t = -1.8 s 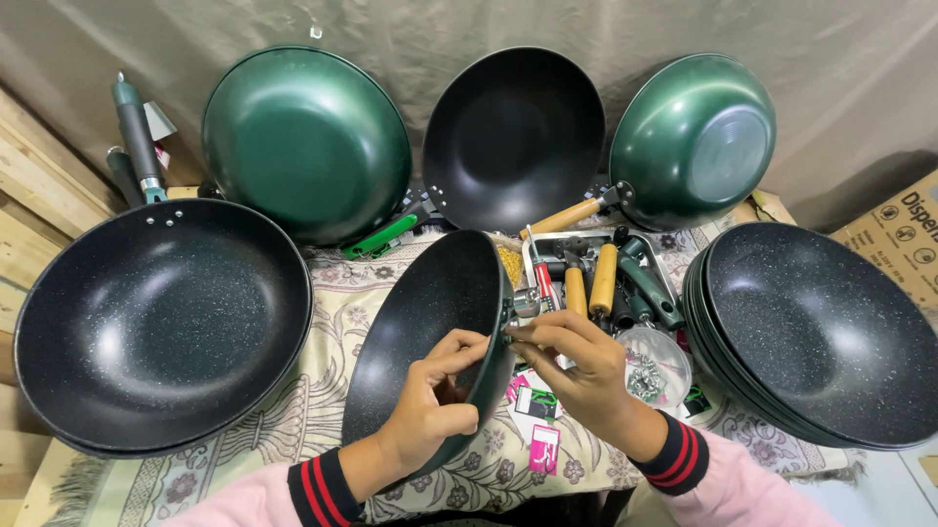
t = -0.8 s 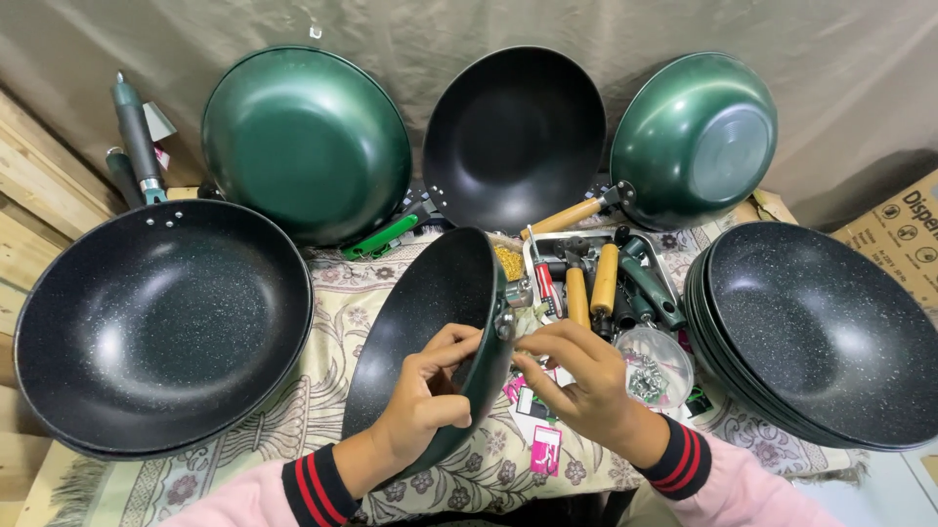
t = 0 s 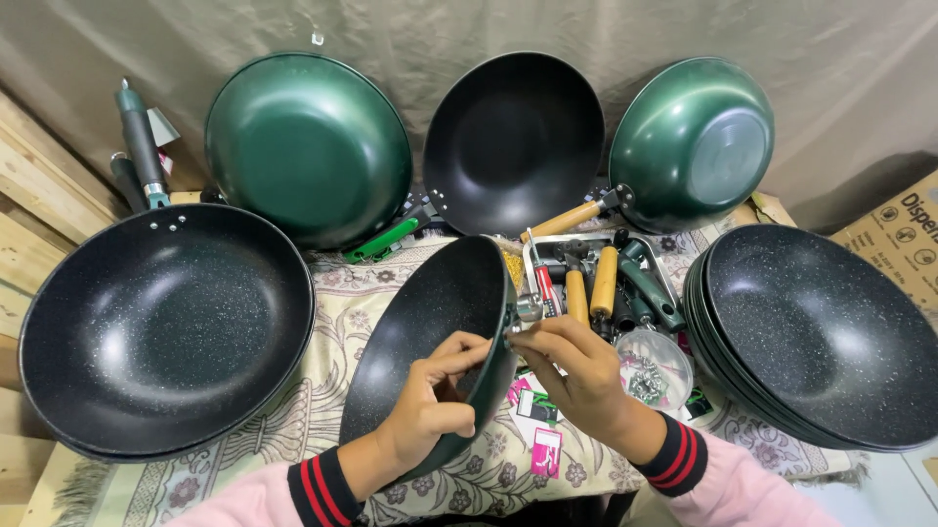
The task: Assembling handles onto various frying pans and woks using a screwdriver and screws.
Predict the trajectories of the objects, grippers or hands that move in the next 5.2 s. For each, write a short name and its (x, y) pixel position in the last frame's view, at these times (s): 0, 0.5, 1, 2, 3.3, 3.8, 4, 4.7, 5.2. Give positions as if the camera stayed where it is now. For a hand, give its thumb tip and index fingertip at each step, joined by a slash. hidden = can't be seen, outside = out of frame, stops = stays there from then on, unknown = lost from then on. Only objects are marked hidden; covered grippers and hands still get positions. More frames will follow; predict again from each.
left hand: (470, 426)/(512, 350) (473, 429)/(516, 356) (469, 433)/(514, 350) (473, 428)/(512, 344) (477, 422)/(472, 372) (479, 423)/(476, 379) (470, 419)/(466, 371) (473, 422)/(472, 372) (479, 424)/(478, 378)
right hand: (520, 347)/(516, 335) (518, 354)/(521, 339) (518, 354)/(518, 344) (521, 355)/(521, 351) (516, 355)/(520, 353) (514, 358)/(535, 362) (511, 350)/(514, 334) (516, 354)/(518, 351) (518, 355)/(527, 359)

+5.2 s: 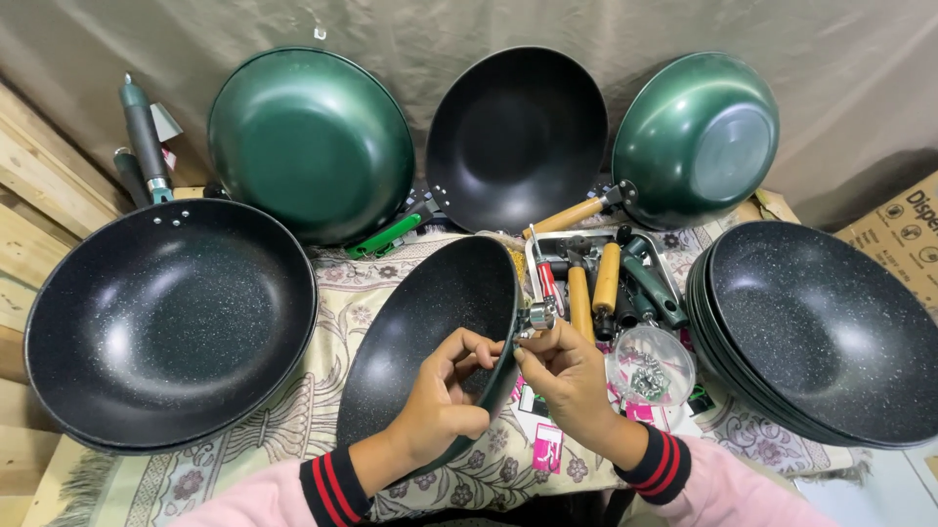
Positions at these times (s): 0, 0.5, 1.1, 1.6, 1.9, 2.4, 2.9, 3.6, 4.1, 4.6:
green wok with black speckled interior and metal bracket: (427, 350) (436, 346) (450, 349) (440, 398) (445, 407) (445, 383) (448, 365) stops
screwdriver with stars-and-stripes handle: (547, 275) (547, 275) (547, 275) (547, 275) (547, 275) (547, 275) (547, 275) (547, 275) (549, 238) (567, 220)
left hand: (481, 420)/(480, 373) (529, 374)/(510, 354) (516, 360)/(525, 304) (434, 322)/(443, 267) (409, 310)/(430, 278) (361, 297)/(368, 288) (353, 306)/(356, 289) (489, 271)/(493, 245) (540, 269)/(547, 225) (501, 312)/(510, 264)
right hand: (520, 351)/(529, 355) (527, 345)/(535, 301) (557, 341)/(562, 283) (530, 336)/(525, 297) (522, 335)/(519, 301) (544, 357)/(534, 300) (547, 322)/(541, 287) (554, 262)/(553, 255) (543, 256)/(539, 257) (572, 221)/(575, 224)

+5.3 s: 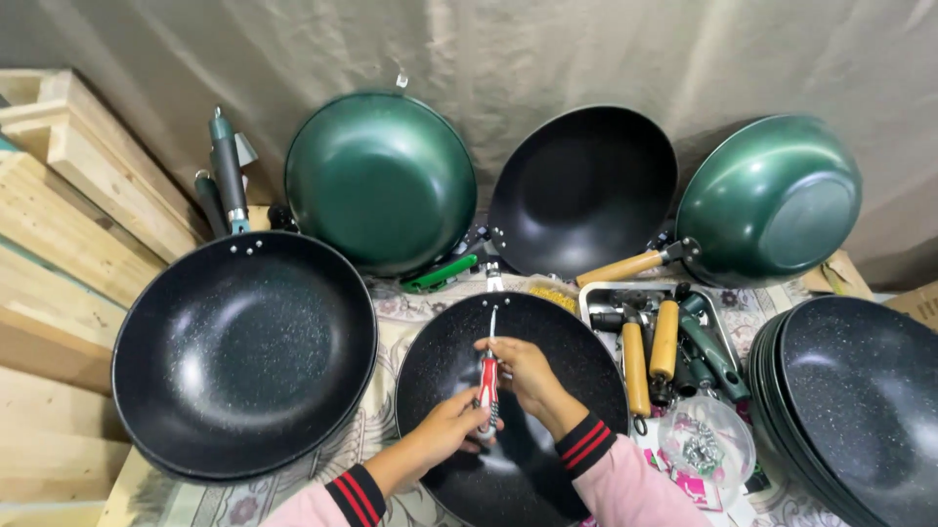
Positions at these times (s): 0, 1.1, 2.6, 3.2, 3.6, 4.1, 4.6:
screwdriver with stars-and-stripes handle: (488, 378) (488, 376) (488, 371) (488, 359) stops
left hand: (488, 409)/(499, 395) (492, 399)/(493, 382) (488, 399)/(493, 370) (500, 416)/(487, 373) (493, 394)/(491, 369) (503, 408)/(500, 371) (498, 400)/(491, 367)
right hand: (489, 344)/(476, 347) (477, 349)/(472, 336) (482, 341)/(475, 330) (473, 378)/(488, 345) (489, 374)/(489, 365) (498, 384)/(493, 363) (501, 388)/(492, 372)

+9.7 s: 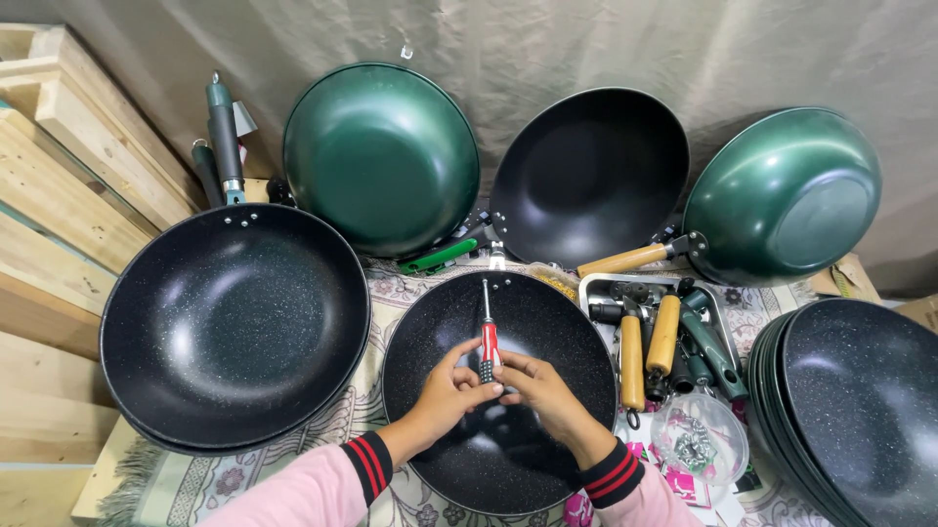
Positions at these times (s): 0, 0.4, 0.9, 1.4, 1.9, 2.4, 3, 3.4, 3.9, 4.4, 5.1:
right hand: (493, 370)/(480, 351) (491, 373)/(481, 349) (493, 375)/(481, 354) (492, 376)/(485, 350) (493, 373)/(482, 352) (494, 371)/(484, 349) (493, 374)/(495, 338) stops

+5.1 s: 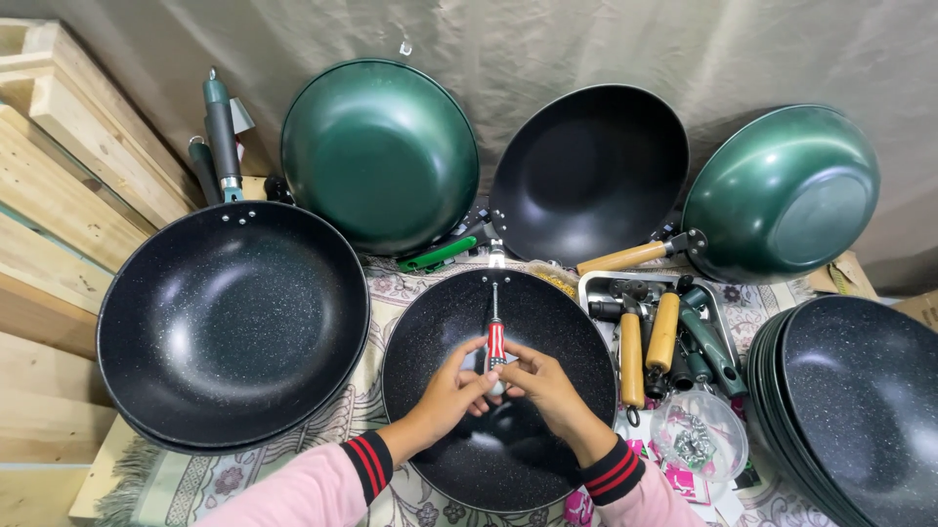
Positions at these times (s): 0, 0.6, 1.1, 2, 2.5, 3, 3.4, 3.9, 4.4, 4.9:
right hand: (495, 368)/(491, 339) (493, 371)/(486, 345) (490, 373)/(484, 349) (494, 373)/(484, 350) (494, 372)/(486, 350) (495, 370)/(489, 351) (494, 368)/(486, 353) (494, 369)/(484, 351) (494, 366)/(485, 354) (500, 366)/(484, 364)

